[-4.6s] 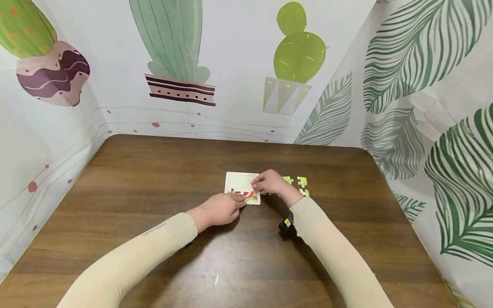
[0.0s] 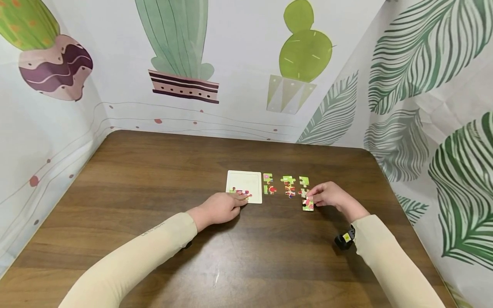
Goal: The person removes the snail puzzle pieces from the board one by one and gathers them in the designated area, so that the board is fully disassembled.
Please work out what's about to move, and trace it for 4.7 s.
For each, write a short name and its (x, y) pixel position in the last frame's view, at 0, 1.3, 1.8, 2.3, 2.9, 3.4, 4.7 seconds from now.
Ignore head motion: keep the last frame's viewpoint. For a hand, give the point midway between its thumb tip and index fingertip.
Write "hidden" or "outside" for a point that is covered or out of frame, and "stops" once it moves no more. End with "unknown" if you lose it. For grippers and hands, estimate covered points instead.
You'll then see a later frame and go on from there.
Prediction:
left hand: (244, 205) (244, 204) (243, 204) (244, 203) (244, 203) (245, 204) (226, 201)
right hand: (311, 200) (311, 200) (310, 201) (309, 200) (309, 200) (304, 189) (253, 189)

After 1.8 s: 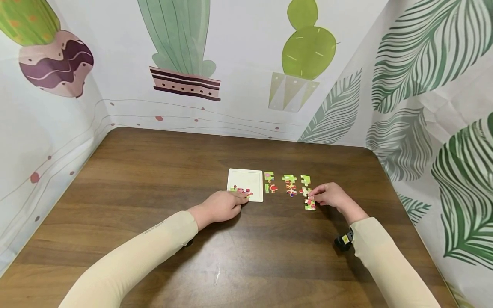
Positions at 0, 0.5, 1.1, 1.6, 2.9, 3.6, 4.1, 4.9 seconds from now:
left hand: (244, 203) (245, 202) (245, 202) (246, 203) (227, 199) stops
right hand: (311, 200) (310, 199) (310, 199) (305, 188) (254, 187) (252, 188) (249, 190) (249, 191)

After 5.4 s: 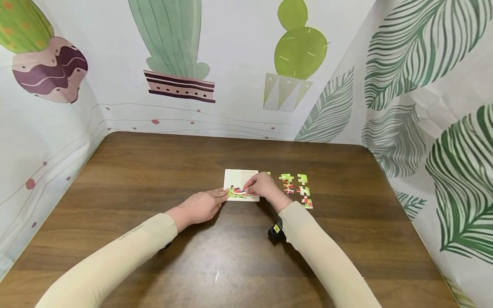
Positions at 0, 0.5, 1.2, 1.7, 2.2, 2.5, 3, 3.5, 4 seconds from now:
red, white and green edge puzzle piece: (240, 192) (240, 191) (249, 190) (258, 190) (265, 190) (270, 192) (279, 197) (284, 201) (289, 202)
right hand: (246, 191) (247, 190) (254, 187) (264, 188) (272, 188) (277, 189) (286, 194) (290, 198) (295, 200)

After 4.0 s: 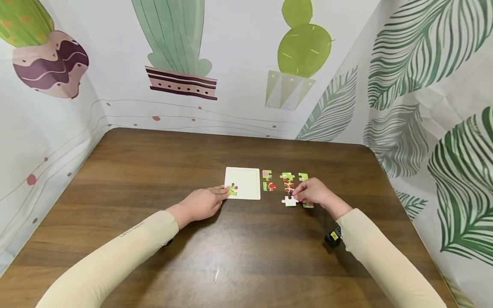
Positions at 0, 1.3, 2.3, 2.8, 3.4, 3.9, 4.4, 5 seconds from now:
right hand: (296, 199) (296, 199) (288, 193) (268, 186) (248, 183) (239, 185) (237, 186) (235, 184)

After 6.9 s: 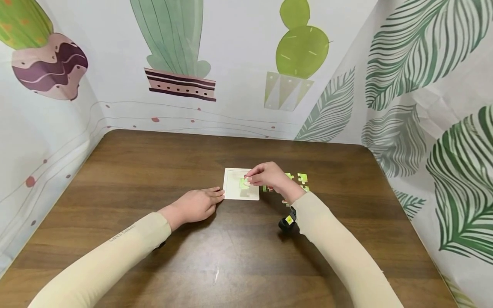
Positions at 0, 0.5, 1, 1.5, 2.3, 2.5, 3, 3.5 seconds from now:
green corner puzzle piece with red tip: (244, 182) (260, 191) (266, 196) stops
right hand: (248, 180) (263, 187) (269, 191) (271, 194) stops

